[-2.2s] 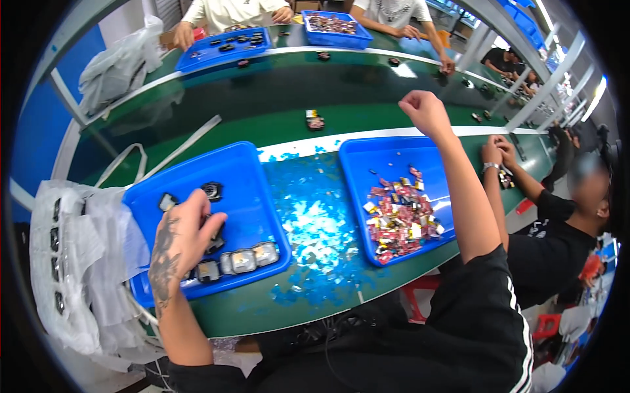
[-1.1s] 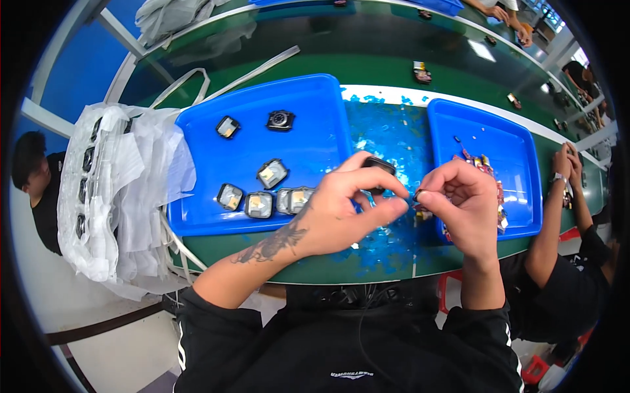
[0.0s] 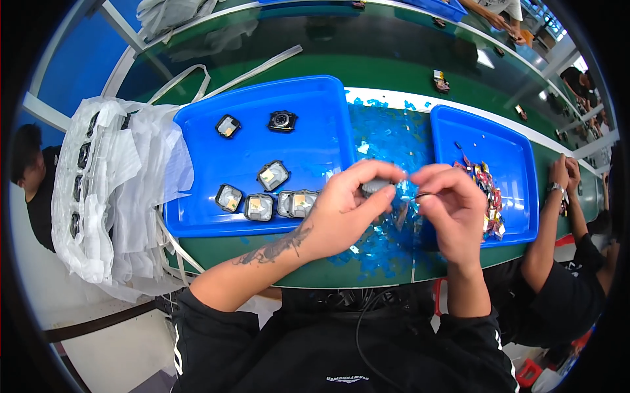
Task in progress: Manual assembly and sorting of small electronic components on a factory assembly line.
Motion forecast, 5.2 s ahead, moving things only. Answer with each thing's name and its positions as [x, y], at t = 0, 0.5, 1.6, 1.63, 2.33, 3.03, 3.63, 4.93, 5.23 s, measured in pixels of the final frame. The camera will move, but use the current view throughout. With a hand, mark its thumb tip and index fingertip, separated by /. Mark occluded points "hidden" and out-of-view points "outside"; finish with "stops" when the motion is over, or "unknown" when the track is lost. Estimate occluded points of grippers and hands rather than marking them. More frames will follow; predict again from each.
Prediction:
black square watch case: [377, 187] [397, 172] [407, 171] [405, 166] [396, 180] [399, 195] [402, 190] [388, 81] [391, 69]
red circuit board with battery: [415, 204] [392, 193] [399, 204] [398, 200] [415, 207] [418, 213] [424, 201] [391, 75] [392, 65]
left hand: [392, 198]/[400, 182] [389, 192]/[398, 155] [389, 190]/[396, 147] [387, 184]/[392, 139] [385, 203]/[402, 189] [382, 212]/[397, 199] [392, 218]/[397, 204] [351, 258]/[358, 245] unknown
right hand: [419, 203]/[421, 189] [401, 190]/[404, 177] [402, 201]/[429, 175] [401, 204]/[431, 168] [421, 210]/[439, 187] [412, 208]/[413, 200] [413, 212]/[427, 193] [397, 86]/[403, 59] [392, 79]/[404, 63]

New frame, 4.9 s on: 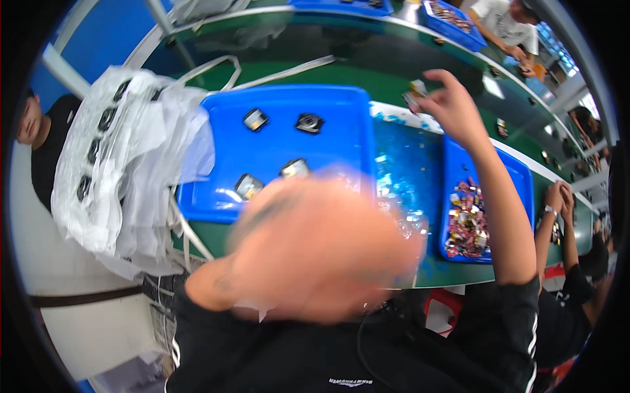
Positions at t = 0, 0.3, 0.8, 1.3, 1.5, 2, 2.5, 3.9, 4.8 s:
black square watch case: [414, 99] [411, 87] [458, 99] stops
black square watch case: [309, 123] [309, 123] [309, 123] [314, 118] [319, 123] [400, 173] [392, 183] hidden [369, 173]
red circuit board with battery: [417, 94] [412, 84] [459, 96] stops
red circuit board with battery: hidden hidden hidden hidden [475, 177] [425, 191] [416, 192] [395, 193] [395, 188]
right hand: [415, 105]/[423, 79] [408, 96]/[421, 82] [474, 147]/[476, 144] [473, 168]/[477, 163] [486, 172]/[490, 171] [436, 183]/[444, 181] [420, 190]/[431, 190] [423, 195]/[424, 181] [411, 207]/[411, 181]

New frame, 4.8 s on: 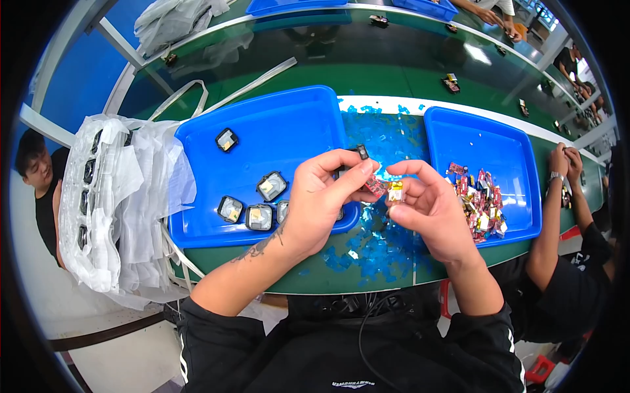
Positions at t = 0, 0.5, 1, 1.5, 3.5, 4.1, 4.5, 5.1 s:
black square watch case: [345, 174] [357, 189] [361, 176] [341, 165] [399, 184] [394, 173] [397, 190] [396, 193]
red circuit board with battery: [374, 185] [378, 185] [385, 191] [370, 175] [400, 213] [399, 204] [399, 220] [397, 220]
left hand: [364, 164]/[371, 167] [388, 190]/[390, 190] [388, 195]/[389, 188] [371, 174]/[375, 174] [389, 204]/[401, 170] [382, 190]/[387, 150] [383, 212]/[405, 197] [387, 218]/[404, 202]
right hand: [393, 203]/[392, 175] [391, 207]/[407, 174] [394, 202]/[401, 179] [440, 188]/[447, 167] [399, 195]/[413, 193] [415, 207]/[427, 189] [408, 224]/[405, 213] [405, 230]/[410, 224]

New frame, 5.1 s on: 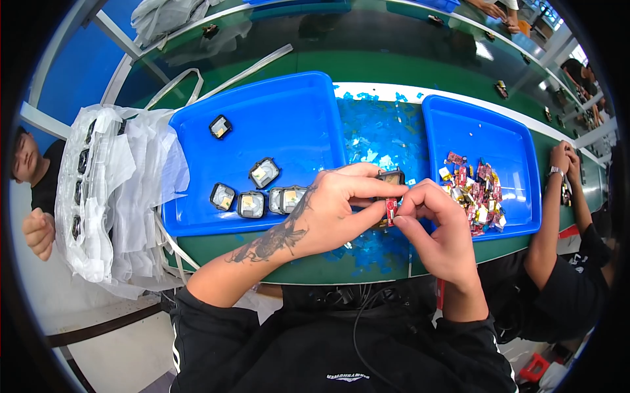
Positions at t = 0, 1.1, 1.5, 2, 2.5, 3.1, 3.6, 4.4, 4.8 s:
black square watch case: [391, 182] [398, 185] [397, 188] [399, 188] [399, 188] [375, 86] [388, 77] [410, 63] [410, 63]
black square watch case: [264, 172] [264, 172] [264, 172] [264, 172] [264, 172] [280, 149] [297, 127] [355, 163] [366, 169]
red circuit board with battery: [391, 209] [403, 203] [399, 201] [400, 202] [399, 200] [383, 97] [395, 85] [415, 66] [415, 66]
red circuit board with battery: hidden hidden hidden hidden hidden hidden hidden [468, 169] [405, 199]
left hand: [381, 207]/[399, 191] [390, 209]/[403, 182] [390, 207]/[404, 171] [390, 207]/[404, 171] [389, 202]/[404, 175] [318, 152]/[306, 121] [300, 134]/[297, 127] [361, 167]/[367, 141] [390, 217]/[397, 196]
right hand: [399, 220]/[405, 214] [406, 203]/[426, 181] [406, 205]/[425, 171] [406, 205]/[423, 158] [399, 200]/[420, 161] [400, 97]/[405, 68] [378, 84]/[378, 77] [469, 161]/[474, 160] [410, 198]/[416, 191]

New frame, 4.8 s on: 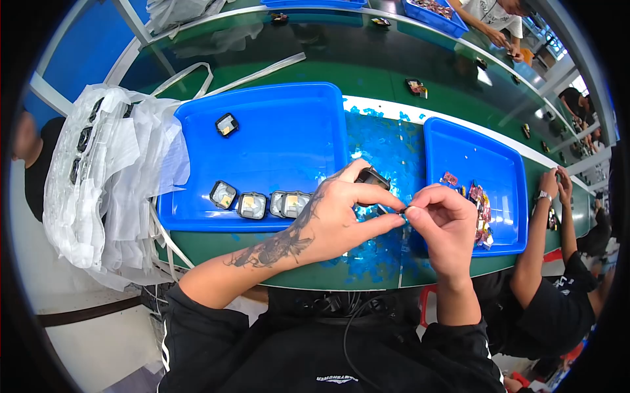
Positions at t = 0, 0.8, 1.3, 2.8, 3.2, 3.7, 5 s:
black square watch case: [372, 181] [364, 178] [387, 176] [392, 183] [394, 196] [395, 188] [402, 86]
black square watch case: [227, 125] [227, 125] [227, 125] [227, 125] [227, 125] [227, 125] [242, 129]
red circuit board with battery: [405, 212] [388, 204] [385, 200] [404, 209] [399, 208] [398, 198] [399, 82]
left hand: [389, 228]/[397, 209] [385, 209]/[387, 201] [379, 196]/[389, 151] [377, 208]/[399, 192] [385, 219]/[393, 206] [387, 212]/[400, 174] [243, 141]/[234, 124]
right hand: [410, 212]/[416, 205] [403, 200]/[402, 182] [396, 202]/[395, 188] [409, 209]/[407, 202] [400, 213]/[410, 198] [399, 202]/[418, 189] [398, 92]/[409, 83]

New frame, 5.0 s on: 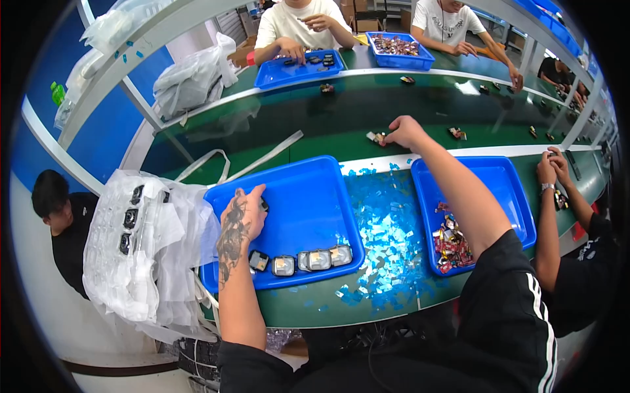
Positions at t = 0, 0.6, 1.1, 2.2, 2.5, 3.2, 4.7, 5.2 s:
black square watch case: [262, 203] [342, 206] [367, 212] [367, 223] [363, 209] [380, 214] [381, 217] [384, 230]
red circuit board with battery: hidden [464, 211] [397, 235] [392, 236] [411, 227] [384, 240] [387, 239] [393, 250]
left hand: [264, 213]/[254, 200] [335, 207]/[337, 193] [386, 242]/[389, 225] [387, 242]/[386, 243] [374, 230]/[386, 213] [379, 234]/[388, 208] [376, 244]/[386, 222] [385, 253]/[386, 241]
right hand: [385, 141]/[393, 130] [467, 202]/[470, 197] [407, 225]/[412, 222] [400, 237]/[394, 224] [413, 235]/[416, 225] [387, 226]/[388, 219] [396, 240]/[392, 232] [403, 243]/[400, 241]

